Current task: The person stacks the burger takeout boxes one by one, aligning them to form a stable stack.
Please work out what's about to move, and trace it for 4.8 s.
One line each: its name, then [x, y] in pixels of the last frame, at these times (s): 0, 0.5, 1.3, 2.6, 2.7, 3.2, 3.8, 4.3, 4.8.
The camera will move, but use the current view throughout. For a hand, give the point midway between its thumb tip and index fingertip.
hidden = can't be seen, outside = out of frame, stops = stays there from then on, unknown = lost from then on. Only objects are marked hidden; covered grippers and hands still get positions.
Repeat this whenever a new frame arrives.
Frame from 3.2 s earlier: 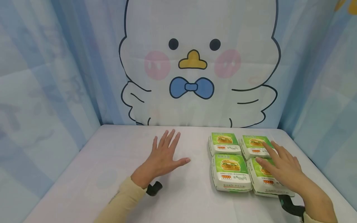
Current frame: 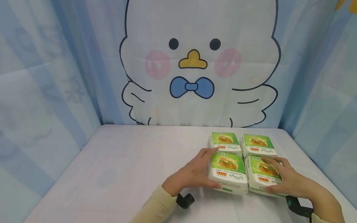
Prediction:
green and white burger box: [228, 172] [219, 164] [208, 157] [190, 167] [190, 167] [188, 168] stops
green and white burger box: [266, 175] [261, 177] [253, 176] [247, 178] [246, 177] [243, 172] [233, 162] [227, 158] [216, 156]
left hand: [221, 165] [213, 158] [202, 153] [186, 161] stops
right hand: [262, 169] [257, 170] [249, 170] [244, 173] [244, 172] [241, 166] [231, 158] [225, 155] [214, 155]

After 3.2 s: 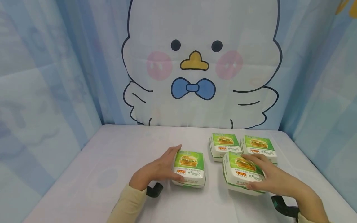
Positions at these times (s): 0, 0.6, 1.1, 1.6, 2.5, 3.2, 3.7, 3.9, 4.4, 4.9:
green and white burger box: [244, 173] [234, 163] [227, 159] [217, 157] [205, 159] [194, 158] stops
right hand: [242, 167] [232, 159] [226, 156] [215, 156] [208, 158] [200, 159] unknown

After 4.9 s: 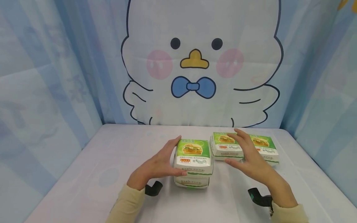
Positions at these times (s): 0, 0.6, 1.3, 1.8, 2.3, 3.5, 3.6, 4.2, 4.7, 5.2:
green and white burger box: [261, 150] [261, 150] [261, 149] [262, 148] [266, 153] [267, 161] [268, 161] [267, 161] [269, 161] [268, 154]
right hand: [226, 146] [242, 143] [252, 145] [250, 151] [255, 156] [265, 156] [265, 156] [267, 158] [269, 157] [270, 150]

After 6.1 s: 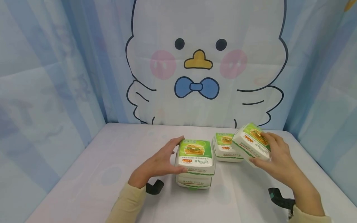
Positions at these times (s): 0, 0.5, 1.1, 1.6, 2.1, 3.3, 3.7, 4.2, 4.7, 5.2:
green and white burger box: [253, 144] [246, 140] [236, 136] [228, 136] [215, 140] [199, 141] stops
right hand: [256, 145] [249, 142] [238, 140] [232, 140] [219, 143] [205, 146] [207, 147] [210, 146] [228, 136] [231, 138]

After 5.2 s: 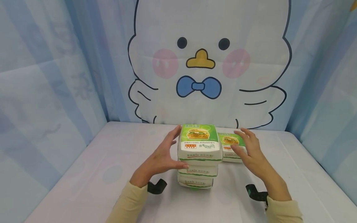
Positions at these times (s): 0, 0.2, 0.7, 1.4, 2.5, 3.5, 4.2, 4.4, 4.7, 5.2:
green and white burger box: [231, 148] [231, 148] [230, 148] [232, 153] [235, 157] [238, 151] [240, 142] [241, 138] [242, 132] [241, 123]
right hand: [233, 138] [231, 142] [227, 149] [229, 152] [231, 155] [235, 149] [240, 141] [241, 137] [242, 131] [242, 123]

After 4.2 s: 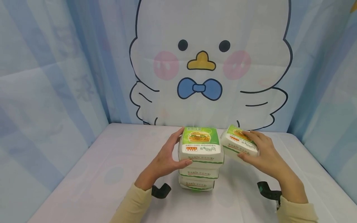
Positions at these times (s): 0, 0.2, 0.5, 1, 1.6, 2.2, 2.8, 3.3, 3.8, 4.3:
green and white burger box: [240, 144] [241, 140] [242, 134] [241, 126] [233, 122] [215, 123] [206, 125] stops
right hand: [240, 143] [241, 139] [242, 133] [242, 125] [235, 121] [217, 122] [207, 126] [209, 124] stops

